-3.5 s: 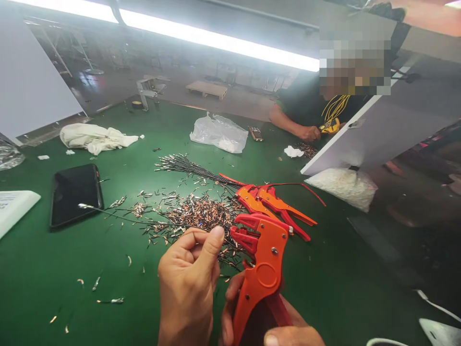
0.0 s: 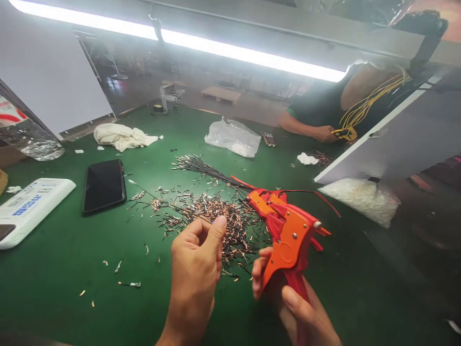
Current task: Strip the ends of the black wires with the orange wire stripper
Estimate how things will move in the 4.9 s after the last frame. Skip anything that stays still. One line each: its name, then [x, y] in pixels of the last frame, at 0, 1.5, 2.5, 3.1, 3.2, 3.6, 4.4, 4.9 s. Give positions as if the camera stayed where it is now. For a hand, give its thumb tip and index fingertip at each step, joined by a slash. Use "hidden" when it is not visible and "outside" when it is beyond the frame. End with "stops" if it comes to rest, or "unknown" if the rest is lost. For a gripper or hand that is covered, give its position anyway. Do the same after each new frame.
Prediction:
orange and red wire stripper: [288, 252] [279, 252] [279, 252] [279, 252] [279, 252] [279, 252] [276, 249] [270, 251]
black wire with metal terminal: [175, 209] [226, 202] [234, 219] [208, 204] [200, 210] [233, 207] [191, 218] [186, 214]
left hand: [228, 217]/[216, 245] [254, 245]/[252, 269] [248, 237]/[244, 263] [255, 239]/[257, 255] [255, 237]/[259, 254] [259, 243]/[256, 266] [246, 238]/[255, 231] [235, 229]/[244, 221]
right hand: [285, 284]/[266, 257] [259, 267]/[249, 272] [256, 268]/[245, 276] [250, 267]/[242, 257] [253, 268]/[248, 247] [267, 265]/[259, 266] [269, 253]/[277, 240] [275, 276]/[282, 259]

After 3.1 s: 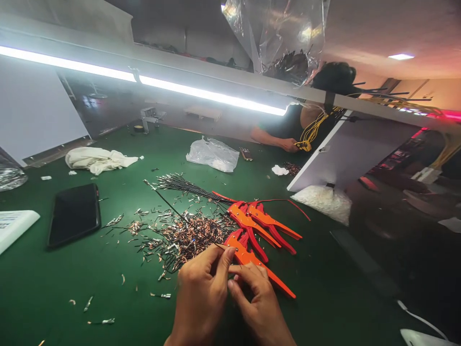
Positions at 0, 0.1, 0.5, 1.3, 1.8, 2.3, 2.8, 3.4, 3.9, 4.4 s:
orange and red wire stripper: [249, 259] [249, 259] [249, 259] [251, 259] [249, 262] [255, 234] [253, 244] [253, 246] [242, 251] [237, 254]
black wire with metal terminal: [187, 223] [180, 230] [211, 223] [170, 238] [165, 235] [168, 239] [163, 270] [145, 279] [151, 281] [157, 278]
left hand: [230, 251]/[233, 266] [230, 249]/[235, 266] [234, 255]/[233, 278] [222, 251]/[231, 244] [212, 244]/[220, 235] [216, 246]/[221, 236] [203, 243]/[208, 234] [205, 243]/[209, 238] [217, 249]/[223, 247] [222, 254]/[227, 252]
right hand: [230, 280]/[223, 272] [232, 280]/[228, 261] [243, 275]/[237, 278] [247, 264]/[255, 250] [256, 287]/[262, 269] [266, 245]/[248, 251] [254, 311]/[237, 271] [252, 296]/[238, 256] [239, 288]/[230, 265] [235, 282]/[230, 283]

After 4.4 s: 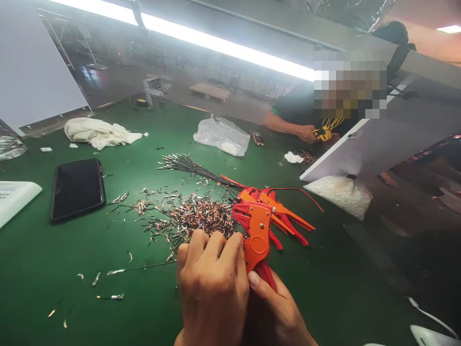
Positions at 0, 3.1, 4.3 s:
orange and red wire stripper: [257, 245] [269, 268] [271, 239]
black wire with metal terminal: [166, 263] [161, 250] [166, 257]
left hand: [237, 242]/[242, 240] [212, 233]/[220, 240] [220, 245]/[228, 255]
right hand: [251, 273]/[243, 273] [287, 318]/[266, 316] [263, 254]/[276, 242]

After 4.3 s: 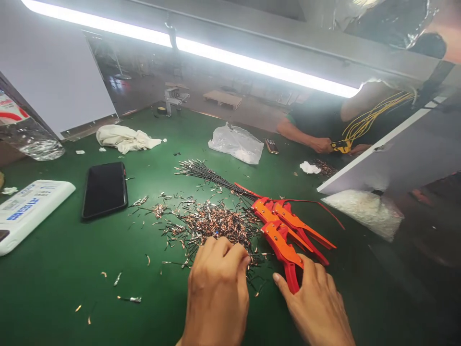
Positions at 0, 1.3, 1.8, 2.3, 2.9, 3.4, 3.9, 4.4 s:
orange and red wire stripper: [287, 254] [276, 258] stops
right hand: [279, 270]/[293, 258] [64, 198]/[121, 174] [78, 200]/[118, 179] [79, 200]/[121, 181] [80, 200]/[121, 181] [81, 200]/[121, 180] [76, 201]/[121, 180] [99, 178]/[135, 168]

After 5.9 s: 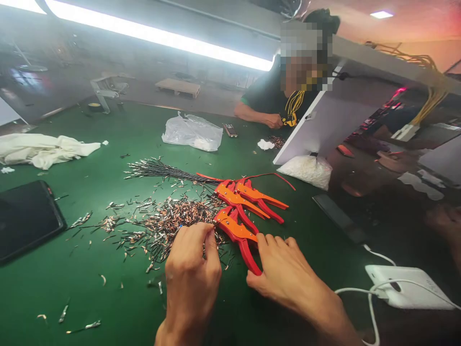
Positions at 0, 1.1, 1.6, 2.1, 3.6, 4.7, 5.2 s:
orange and red wire stripper: [241, 234] [262, 222] [261, 213] [284, 200] [289, 201] [273, 209] [259, 218]
left hand: [210, 232]/[216, 233] [215, 206]/[222, 202] [216, 215]/[229, 209] [223, 223]/[235, 224] [226, 229]/[237, 233] [236, 221]/[243, 218] [221, 216]/[226, 205]
right hand: [256, 267]/[257, 252] [272, 246]/[245, 241] [265, 240]/[249, 228] [277, 225]/[304, 194] [275, 214]/[270, 213] [280, 237]/[285, 209] [267, 251]/[255, 234]

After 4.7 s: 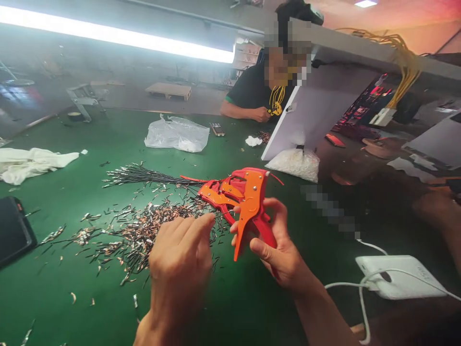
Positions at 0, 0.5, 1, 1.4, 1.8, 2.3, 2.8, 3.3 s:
orange and red wire stripper: [251, 209] [236, 219] [240, 227] [246, 229] [246, 227] [243, 225] [232, 228] [227, 226]
left hand: [207, 225]/[215, 221] [189, 222]/[194, 209] [203, 227]/[214, 222] [210, 229]/[221, 229] [211, 231]/[223, 233] [214, 234]/[224, 234] [200, 236]/[210, 239] [193, 239]/[203, 247]
right hand: [253, 239]/[260, 208] [239, 256]/[227, 237] [256, 271]/[225, 261] [265, 269]/[236, 268] [261, 258]/[239, 265] [254, 240]/[235, 262] [243, 233]/[225, 259] [233, 232]/[221, 254]

